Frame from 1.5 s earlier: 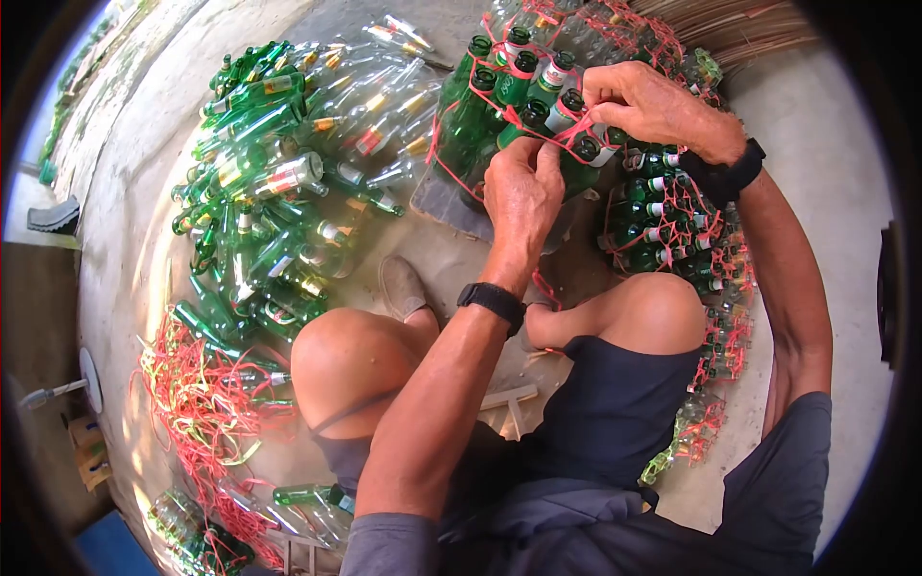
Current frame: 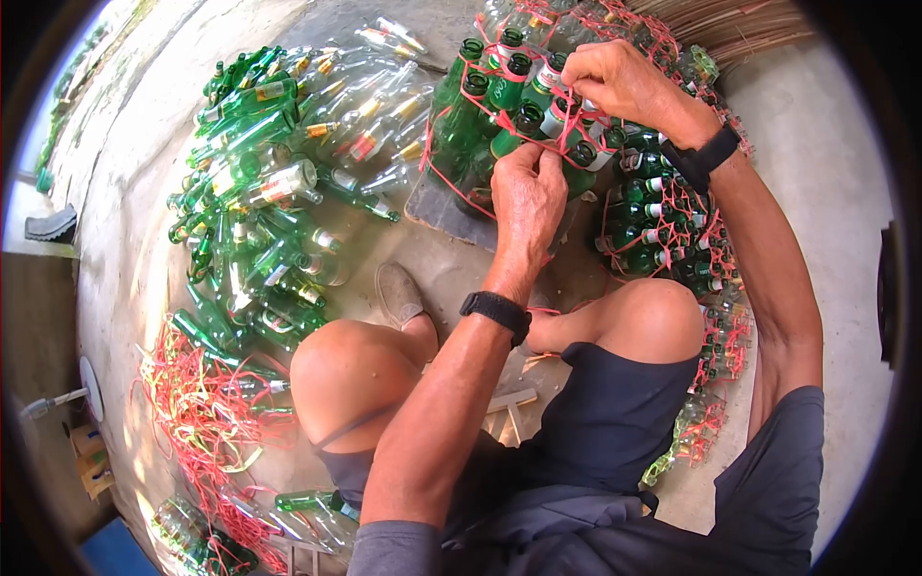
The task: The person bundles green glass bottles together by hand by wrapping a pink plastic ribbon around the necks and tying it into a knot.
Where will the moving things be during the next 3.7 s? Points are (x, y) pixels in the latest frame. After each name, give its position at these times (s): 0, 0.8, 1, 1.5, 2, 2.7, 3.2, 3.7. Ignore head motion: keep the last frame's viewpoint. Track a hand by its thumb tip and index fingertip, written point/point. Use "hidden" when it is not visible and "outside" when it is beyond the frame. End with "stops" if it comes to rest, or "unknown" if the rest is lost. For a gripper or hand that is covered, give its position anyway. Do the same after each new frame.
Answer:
pink plastic ribbon: (556, 140) (553, 144) (552, 147) (548, 151) (539, 150) (533, 148) (523, 145) (526, 139)
left hand: (550, 146)/(554, 159) (544, 156)/(549, 162) (539, 156)/(544, 163) (523, 162)/(528, 161) (529, 160)/(527, 162) (519, 159)/(514, 160) (513, 155)/(506, 155) (512, 141)/(506, 147)
right hand: (578, 82)/(572, 78) (566, 81)/(558, 84) (568, 87)/(555, 94) (581, 95)/(555, 102) (558, 151)/(565, 146) (560, 148)/(565, 147) (543, 145)/(560, 148) (544, 140)/(557, 143)

